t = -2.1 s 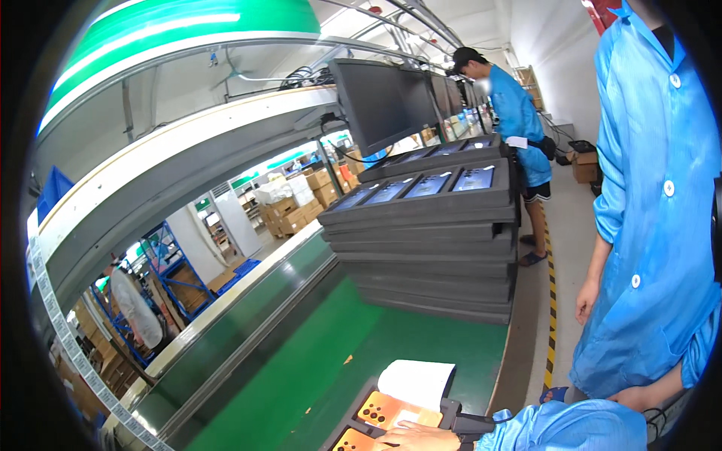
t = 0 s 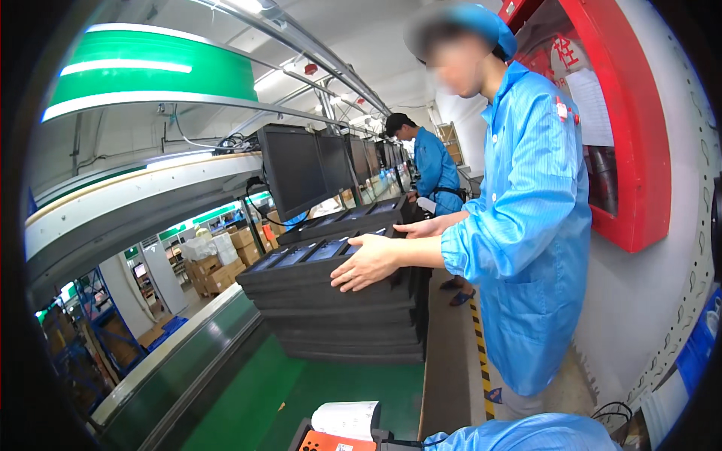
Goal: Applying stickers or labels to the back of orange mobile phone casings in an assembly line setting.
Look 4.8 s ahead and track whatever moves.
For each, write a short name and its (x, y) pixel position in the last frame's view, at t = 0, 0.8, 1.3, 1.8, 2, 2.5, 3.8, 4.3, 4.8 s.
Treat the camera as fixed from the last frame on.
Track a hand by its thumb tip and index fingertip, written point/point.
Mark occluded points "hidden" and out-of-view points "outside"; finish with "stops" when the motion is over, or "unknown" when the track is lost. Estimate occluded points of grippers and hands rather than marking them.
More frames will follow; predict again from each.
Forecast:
right hand: (447, 41)/(442, 58) outside outside outside outside outside outside stops

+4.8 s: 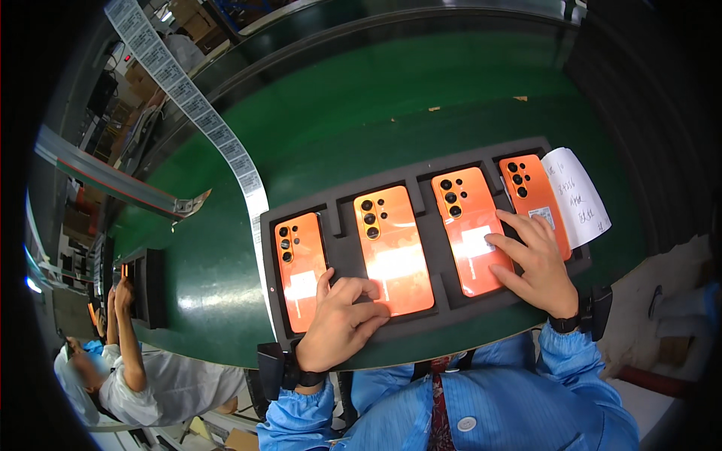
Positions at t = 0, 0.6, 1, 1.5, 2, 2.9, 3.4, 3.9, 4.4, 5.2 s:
left hand: (381, 322)/(383, 314) (392, 307)/(389, 302) (393, 306)/(387, 303) (402, 293)/(387, 294) (402, 298)/(399, 244) (402, 305)/(400, 249) (404, 307)/(407, 256) (397, 305)/(406, 261) (396, 309)/(404, 266) (399, 310)/(407, 267)
right hand: (496, 268)/(495, 239) (504, 269)/(504, 240) (505, 265)/(502, 240) (500, 253)/(496, 226) (502, 255)/(499, 229) (502, 255)/(500, 230) (503, 255)/(500, 229) (503, 257)/(500, 232) (503, 265)/(503, 238) (508, 252)/(499, 228)

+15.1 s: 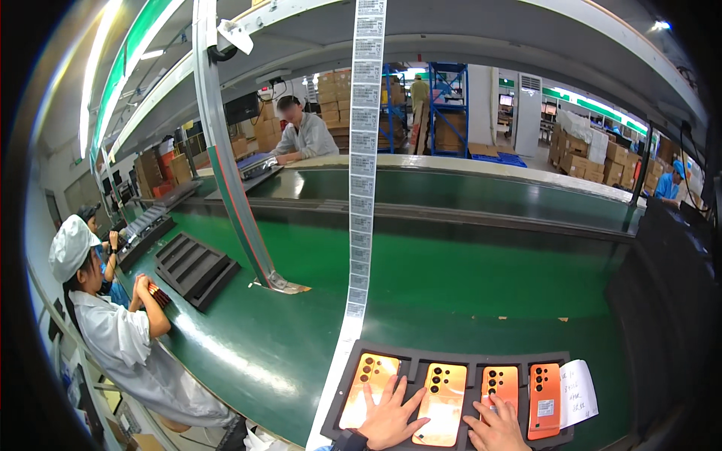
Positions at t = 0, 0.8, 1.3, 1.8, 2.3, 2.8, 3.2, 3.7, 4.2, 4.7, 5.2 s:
left hand: (428, 420)/(423, 387) (423, 421)/(419, 388) (425, 424)/(421, 392) (426, 423)/(420, 390) (422, 426)/(417, 386) (300, 270)/(288, 212) (294, 245)/(288, 211) (279, 231)/(274, 216) (345, 354)/(353, 324) (400, 425)/(414, 387) (407, 424)/(417, 391)

